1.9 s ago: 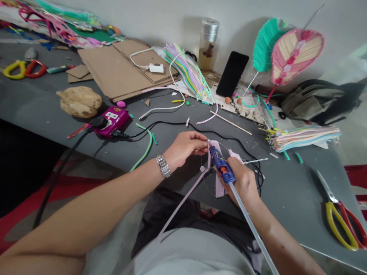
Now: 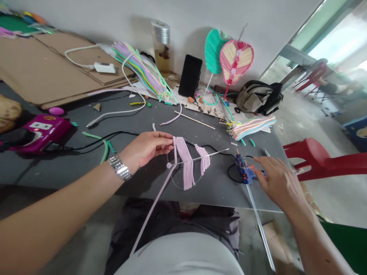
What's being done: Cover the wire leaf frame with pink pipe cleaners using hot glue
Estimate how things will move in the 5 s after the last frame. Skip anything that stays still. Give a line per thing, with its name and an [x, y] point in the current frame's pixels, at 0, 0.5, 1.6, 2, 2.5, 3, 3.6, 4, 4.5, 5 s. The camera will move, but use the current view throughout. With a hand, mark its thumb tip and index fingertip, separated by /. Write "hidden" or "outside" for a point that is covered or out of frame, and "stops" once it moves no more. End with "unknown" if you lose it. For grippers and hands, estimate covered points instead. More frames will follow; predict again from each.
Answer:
left hand: [173, 143]/[173, 138] [177, 143]/[173, 139] [182, 144]/[179, 141] [181, 144]/[178, 141] [181, 143]/[179, 142] [181, 145]/[180, 142] [181, 140]/[178, 141] [182, 139]/[180, 141] [184, 137]/[182, 141] [181, 136]/[182, 140]
right hand: [253, 168]/[250, 163] [179, 138]/[177, 139] [182, 137]/[181, 138] [185, 138]/[181, 141] [186, 138]/[182, 145] [187, 138]/[183, 138] stops

